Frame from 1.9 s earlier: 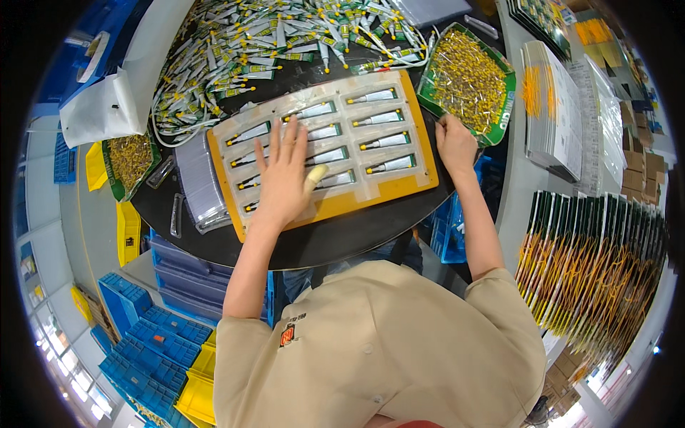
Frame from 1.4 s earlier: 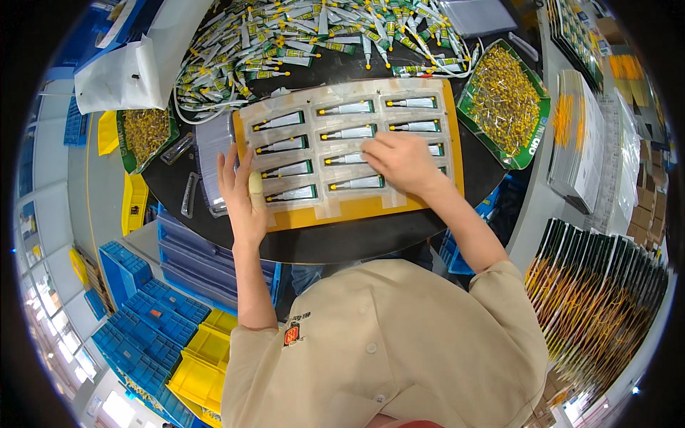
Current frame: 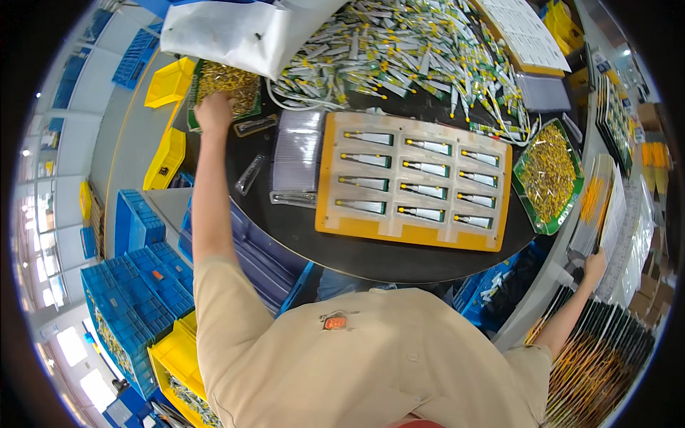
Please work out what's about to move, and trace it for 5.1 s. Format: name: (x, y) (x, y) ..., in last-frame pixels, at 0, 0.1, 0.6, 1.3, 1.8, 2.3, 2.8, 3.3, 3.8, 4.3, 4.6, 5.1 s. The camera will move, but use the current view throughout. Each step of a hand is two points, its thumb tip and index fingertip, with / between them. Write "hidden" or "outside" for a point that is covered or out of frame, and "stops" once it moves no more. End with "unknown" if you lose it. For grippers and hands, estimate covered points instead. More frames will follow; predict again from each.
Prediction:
round black turntable: (391, 96) (391, 96) (391, 96) (391, 96) (402, 88) (422, 106) (417, 79) (424, 81) (421, 88) stops
yellow slotted packing mold: (420, 182) (420, 182) (420, 182) (420, 182) (412, 181) (300, 140) hidden hidden hidden hidden hidden hidden
yellow slotted packing mold: (514, 37) (514, 37) (514, 37) (514, 37) (539, 71) (548, 149) (454, 178) (423, 179) stops
white printed backing card: (613, 209) (614, 214) (613, 198) (423, 206) (414, 200) (288, 154) hidden hidden hidden hidden hidden hidden
white printed backing card: (522, 30) (522, 30) (522, 30) (522, 30) (538, 63) (549, 134) (441, 183) (413, 189) (625, 241) hidden hidden hidden
green tray of yellow pins: (548, 174) (548, 174) (548, 174) (548, 174) (538, 179) (418, 244) (250, 150) (230, 120) stops
green tray of yellow pins: (226, 91) (226, 91) (226, 91) (226, 91) (226, 91) hidden hidden hidden outside outside hidden hidden
green tray of yellow pins: hidden hidden hidden hidden hidden hidden (563, 148) (551, 171) stops
long stack of clear blisters: (298, 152) (298, 152) (298, 152) (298, 152) (282, 142) hidden hidden hidden hidden hidden hidden hidden
long stack of clear blisters: (543, 93) (543, 93) (543, 93) (543, 93) (543, 100) (500, 180) (334, 164) (303, 144) stops
long stack of clear blisters: hidden hidden hidden hidden hidden hidden (535, 68) (538, 87) stops
small stack of clear blisters: hidden hidden hidden hidden hidden (509, 258) (295, 223) (257, 194) (256, 197) (274, 195) (409, 249) (359, 187)
pile of glue tubes: (396, 53) (396, 53) (396, 53) (396, 53) (402, 47) (416, 62) (422, 48) (435, 57) stops
left hand: (231, 98)/(228, 98) (213, 102)/(207, 103) (357, 201)/(360, 193) (405, 176)/(408, 143) (392, 168)/(388, 135) (370, 245)/(378, 229) (312, 244)/(322, 238) (314, 247)/(317, 261) (284, 185)/(279, 169) (277, 192)/(277, 184) (390, 243)/(395, 226) (356, 170)/(350, 177)
right hand: (596, 256)/(599, 248) (597, 256)/(602, 245) (610, 267)/(622, 262) (462, 277)/(461, 261) (540, 221)/(535, 210) (482, 279)/(475, 280) (476, 193)/(481, 170) (394, 188)/(379, 169) unknown

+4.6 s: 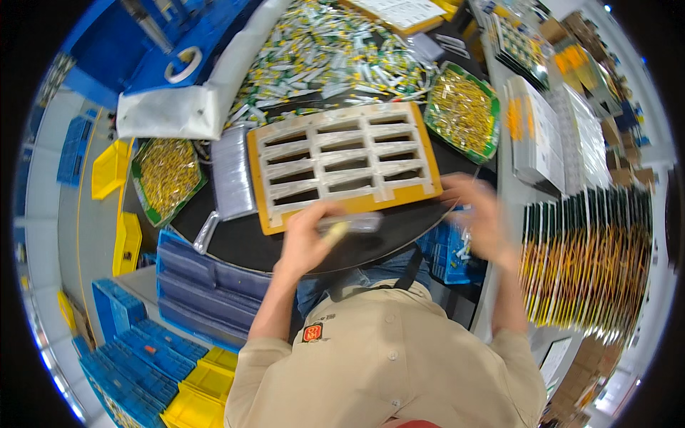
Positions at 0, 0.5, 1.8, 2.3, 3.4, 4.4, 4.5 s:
small stack of clear blisters: (351, 224) (289, 190) (343, 190) (335, 208) (373, 172) (312, 207) (212, 220)
left hand: (333, 227)/(332, 210) (282, 177)/(280, 186) (337, 178)/(335, 180) (335, 192)/(329, 195) (375, 158)/(370, 166) (294, 196)/(301, 190) (203, 208)/(204, 200)
right hand: (467, 215)/(469, 191) (291, 142)/(287, 133) (345, 128)/(341, 117) (347, 186)/(346, 180) (389, 141)/(386, 132) (403, 165)/(401, 158) (388, 128)/(388, 125)

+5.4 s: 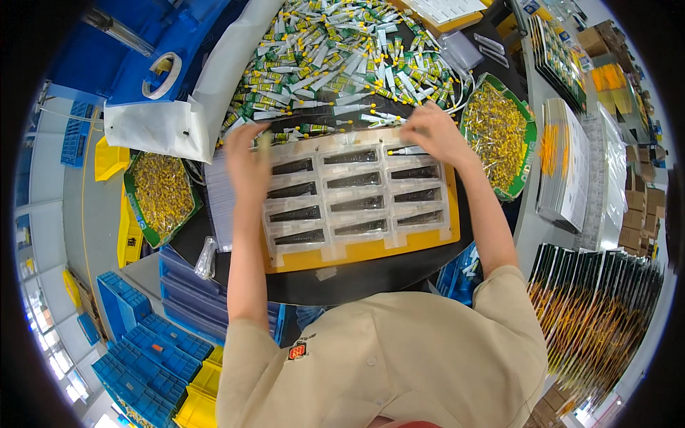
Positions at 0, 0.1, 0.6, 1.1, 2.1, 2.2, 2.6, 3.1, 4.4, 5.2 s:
glue tube with yellow cap: hidden hidden (289, 155) (293, 191) stops
glue tube with yellow cap: hidden hidden hidden hidden hidden hidden (331, 127) (362, 182) stops
left hand: (264, 140)/(260, 128) (301, 113)/(300, 101) (285, 155)/(280, 147) (276, 160)/(274, 153) (307, 247)/(306, 238) (302, 242)/(303, 232) (286, 165)/(284, 159) (292, 228)/(292, 219) (474, 289)/(491, 264) (365, 106)/(369, 94)
right hand: (408, 135)/(407, 131) (389, 116)/(388, 112) (345, 156)/(342, 152) (318, 146)/(307, 142) (315, 208)/(311, 201) (312, 164)/(307, 158) (343, 135)/(339, 121) (321, 215)/(317, 208) (431, 97)/(429, 90) (423, 155)/(418, 151)

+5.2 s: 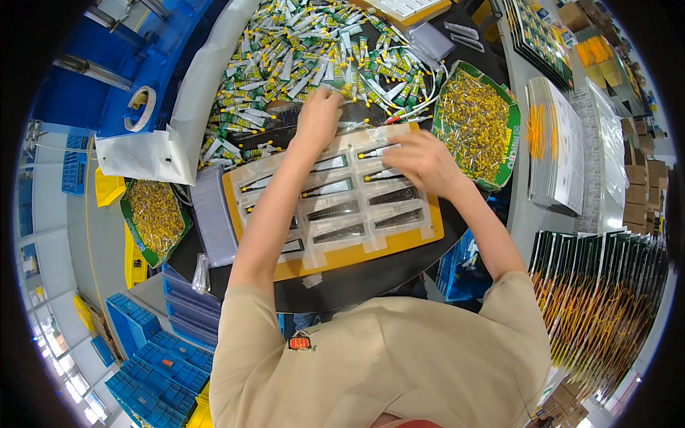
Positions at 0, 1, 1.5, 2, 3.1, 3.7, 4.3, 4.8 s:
glue tube with yellow cap: hidden (293, 87) (342, 231) (337, 235) stops
glue tube with yellow cap: hidden (316, 74) (387, 200) (389, 197) hidden (393, 198) stops
left hand: (337, 112)/(340, 99) (292, 111)/(295, 100) (322, 239)/(325, 231) (313, 181)/(324, 171) (391, 241)/(406, 206) (431, 149)/(443, 114) (486, 125)/(490, 107) (475, 133)/(481, 113)
right hand: (398, 154)/(391, 150) (320, 100)/(317, 96) (401, 196)/(396, 186) (410, 202)/(399, 196) (489, 120)/(493, 98) (480, 127)/(487, 117) (503, 123)/(503, 116) (503, 126)/(502, 123)

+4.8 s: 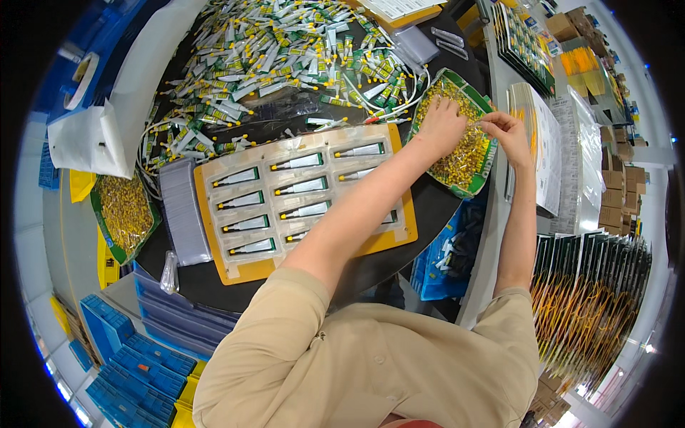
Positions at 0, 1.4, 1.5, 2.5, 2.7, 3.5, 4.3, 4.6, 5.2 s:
bunch of yellow-headed pins: (455, 118) (243, 248) (242, 248) (243, 251) (252, 234) (309, 149) (316, 204) (315, 233) hidden
left hand: (453, 134)/(461, 115) (242, 262)/(241, 252) (242, 263)/(241, 253) (245, 262)/(251, 259) (252, 245)/(260, 242) (292, 162)/(298, 153) (310, 219)/(314, 215) (308, 247)/(312, 237) (109, 200)/(97, 195)
right hand: (483, 128)/(482, 125) (266, 187)/(267, 183) (268, 190)/(268, 187) (278, 204)/(280, 200) (266, 196)/(267, 191) (376, 149)/(377, 143) (390, 216)/(386, 207) (326, 242)/(324, 233) (326, 187)/(329, 184)

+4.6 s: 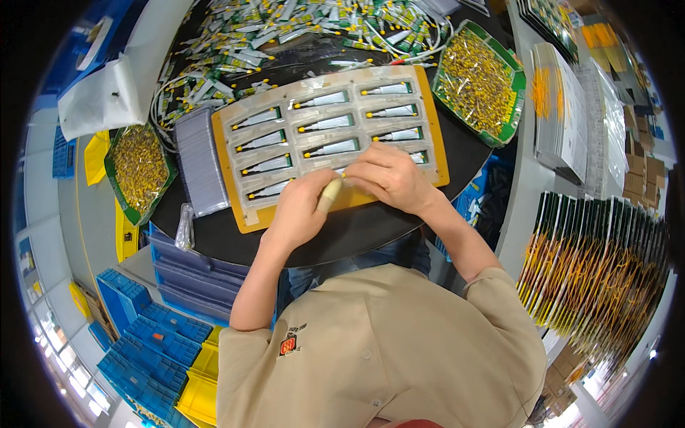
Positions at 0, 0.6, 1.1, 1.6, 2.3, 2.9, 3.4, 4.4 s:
left hand: (332, 190)/(337, 179) (124, 164)/(112, 162) (117, 156)/(99, 155) (345, 157)/(332, 118) (384, 147)/(398, 116) (335, 137)/(331, 106) (244, 159)/(230, 135) (361, 162)/(357, 133)
right hand: (352, 183)/(350, 172) (352, 128)/(355, 124) (359, 145)/(354, 138) (409, 130)/(407, 120) (426, 178)/(424, 176) (563, 115)/(575, 116) (557, 127)/(568, 129) (574, 133)/(579, 128)

